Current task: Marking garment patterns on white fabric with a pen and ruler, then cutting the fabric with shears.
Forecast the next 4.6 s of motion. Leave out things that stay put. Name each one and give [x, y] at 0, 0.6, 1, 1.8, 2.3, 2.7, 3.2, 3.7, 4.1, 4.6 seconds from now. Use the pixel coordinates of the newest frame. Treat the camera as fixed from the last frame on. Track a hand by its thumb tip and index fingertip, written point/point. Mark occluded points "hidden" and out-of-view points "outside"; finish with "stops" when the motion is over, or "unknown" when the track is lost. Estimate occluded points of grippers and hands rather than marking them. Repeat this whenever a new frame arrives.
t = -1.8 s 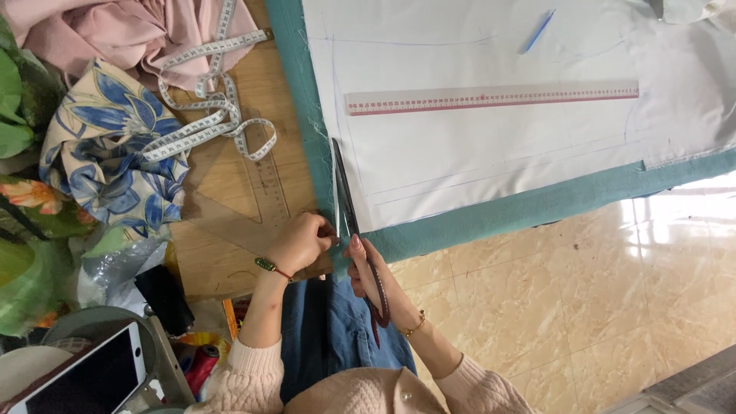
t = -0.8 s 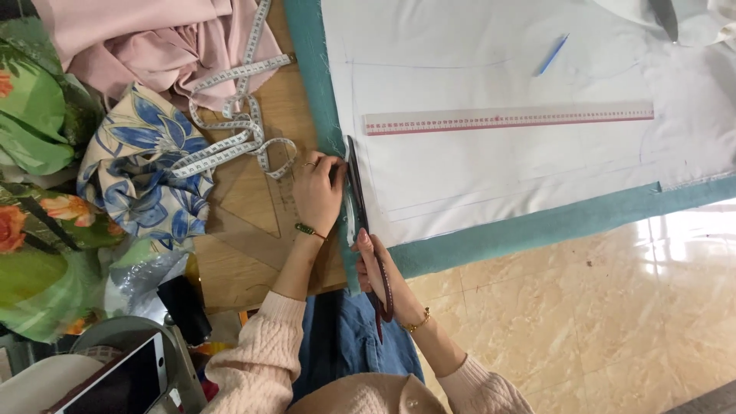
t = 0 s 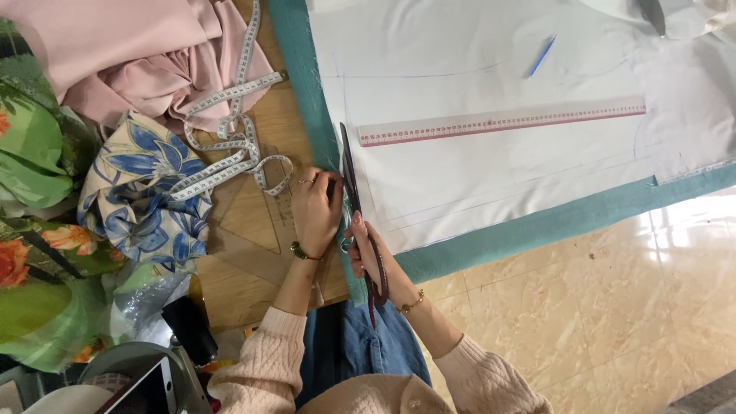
large black tailor's shears: [357, 209] [350, 192] [349, 190] [344, 157] [343, 151] [344, 151] [425, 242] [536, 356] [633, 342] [697, 255]
white fabric with pattern markings: [512, 120] [509, 117] [509, 118] [511, 115] [510, 115] [511, 115] [509, 115] [488, 110] stops
left hand: [341, 180]/[337, 182] [340, 183]/[336, 184] [333, 183]/[330, 184] [327, 180]/[326, 181] [324, 177]/[325, 179] [324, 176]/[325, 179] [315, 176]/[316, 176] [438, 202]/[424, 185] [581, 217]/[571, 179] [651, 214]/[656, 179]
right hand: [357, 211]/[346, 238] [349, 193]/[340, 218] [346, 190]/[340, 214] [340, 154]/[330, 184] [339, 147]/[328, 179] [339, 147]/[329, 178] [430, 251]/[406, 260] [545, 362]/[516, 356] [641, 350]/[608, 341] [713, 262]/[671, 257]

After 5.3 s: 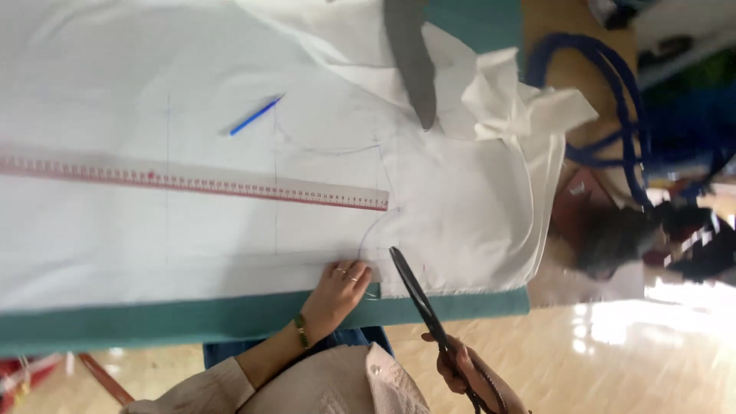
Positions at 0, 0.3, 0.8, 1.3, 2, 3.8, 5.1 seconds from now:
large black tailor's shears: [438, 331] [466, 312] [468, 285] [461, 260] [455, 254] [384, 351] [354, 343]
white fabric with pattern markings: [247, 149] [247, 149] [247, 149] [247, 149] [247, 149] [253, 160] [250, 164]
left hand: [358, 280]/[368, 272] [372, 275]/[373, 269] [376, 278]/[380, 273] [376, 278]/[380, 274] [377, 278]/[379, 275] [345, 282]/[340, 282] [338, 283]/[331, 283]
right hand: [458, 346]/[422, 335] [495, 322]/[453, 322] [490, 285]/[451, 294] [473, 263]/[450, 268] [478, 261]/[451, 259] outside/[366, 401] [349, 356]/[332, 355]

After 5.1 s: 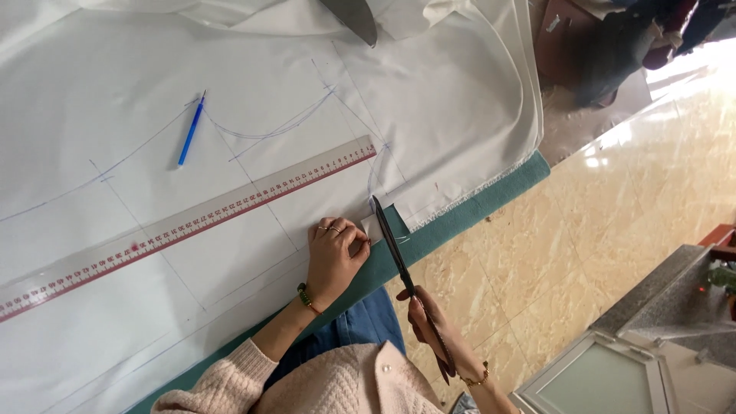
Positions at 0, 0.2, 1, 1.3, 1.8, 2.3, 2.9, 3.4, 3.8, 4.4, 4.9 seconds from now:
large black tailor's shears: [409, 285] [402, 281] [382, 274] [374, 268] [364, 259] [355, 247] [344, 232] [344, 217] [345, 212] stops
white fabric with pattern markings: [219, 173] [219, 172] [222, 152] stops
left hand: [367, 241]/[360, 245] [366, 242]/[359, 246] [350, 235]/[343, 231] [340, 225]/[340, 220] [327, 208]/[333, 203] [320, 201]/[325, 196] [311, 190]/[314, 191] stops
right hand: [411, 300]/[395, 303] [401, 295]/[386, 303] [379, 282]/[366, 301] [370, 279]/[354, 294] [359, 268]/[343, 285] [349, 253]/[331, 270] [342, 234]/[319, 253] [342, 218]/[316, 236] [343, 214]/[316, 230] stops

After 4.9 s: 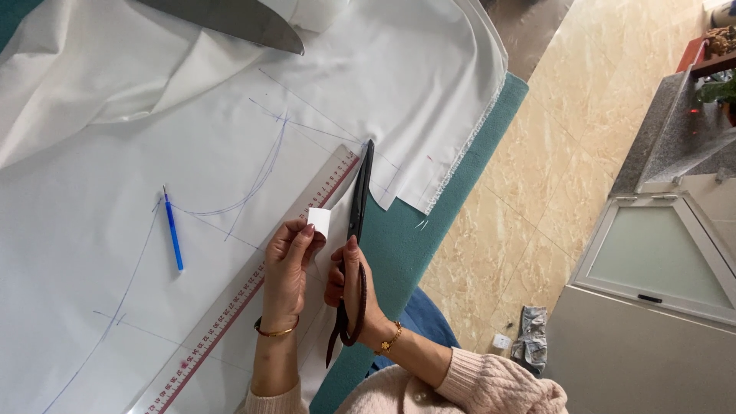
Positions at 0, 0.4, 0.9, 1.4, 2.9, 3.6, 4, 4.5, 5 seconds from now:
large black tailor's shears: [354, 233] [355, 232] [395, 231] [448, 194] [425, 151] [408, 147] [407, 148] [390, 140] [383, 135]
white fabric with pattern markings: [205, 232] [205, 233] [204, 237] [216, 245] stops
left hand: [309, 230]/[311, 228] [311, 230]/[313, 227] [322, 232]/[324, 230] [426, 236]/[428, 229] [364, 177]/[331, 151] [363, 177]/[324, 156] stops
right hand: [352, 239]/[335, 265] [355, 237]/[337, 264] [404, 235]/[382, 257] [459, 187]/[447, 213] [442, 162]/[440, 175] [420, 157]/[422, 171] [422, 157]/[428, 173] [403, 148]/[413, 163] [398, 138]/[406, 157]

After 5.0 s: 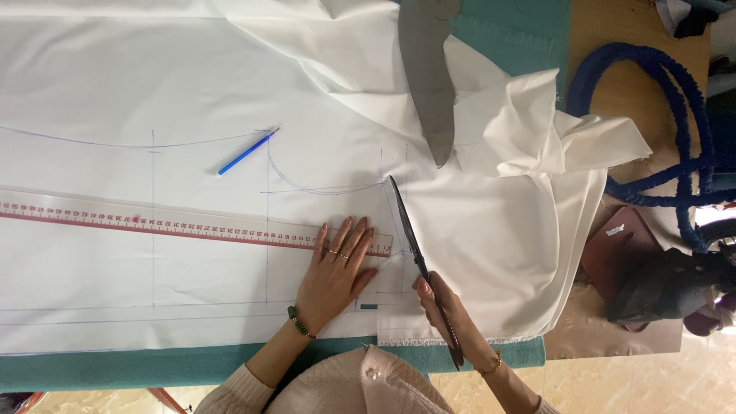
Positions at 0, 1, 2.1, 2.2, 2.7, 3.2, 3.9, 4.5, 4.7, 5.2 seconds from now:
large black tailor's shears: [422, 267] [428, 263] [463, 153] [460, 153] [459, 153] [455, 154] [441, 158] [427, 173] [420, 178] [406, 194]
left hand: [378, 269]/[373, 230] [379, 270]/[372, 231] [418, 255]/[406, 210] stops
right hand: [427, 281]/[417, 296] [431, 279]/[420, 292] [498, 165]/[462, 158] [494, 164]/[458, 158] [487, 169]/[457, 158] [484, 171]/[458, 158] [467, 174]/[449, 167] [451, 185]/[453, 181] [445, 191]/[450, 188] [427, 206]/[437, 209]

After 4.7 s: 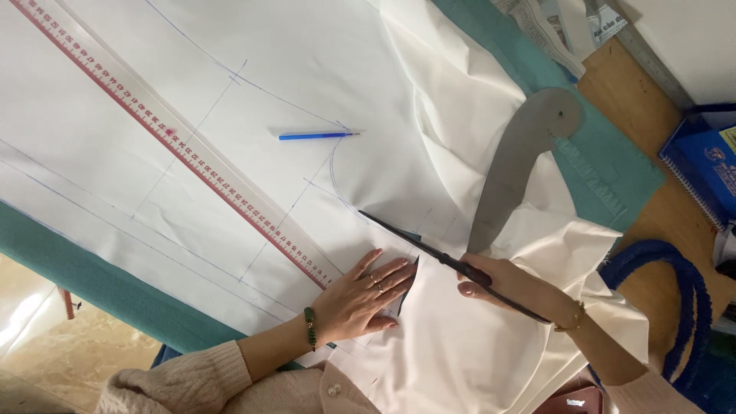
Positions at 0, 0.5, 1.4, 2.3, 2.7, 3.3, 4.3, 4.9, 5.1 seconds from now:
large black tailor's shears: [445, 259] [426, 266] [377, 273] [347, 275] [332, 273] [326, 259] [310, 229] [312, 222] [313, 221]
blue pen: [316, 136] [316, 136] [316, 136] [316, 136] [324, 137] [253, 210] stops
left hand: [398, 326]/[414, 278] [395, 327]/[413, 280] [390, 329]/[409, 291] [348, 351]/[369, 331] [305, 162]/[301, 130] [242, 184]/[236, 176] stops
right hand: [461, 286]/[466, 286] [438, 291]/[445, 298] [375, 293]/[381, 307] [345, 289]/[343, 306] [324, 283]/[326, 309] [313, 274]/[311, 295] [298, 233]/[282, 252] [300, 221]/[284, 242] [302, 221]/[288, 241]

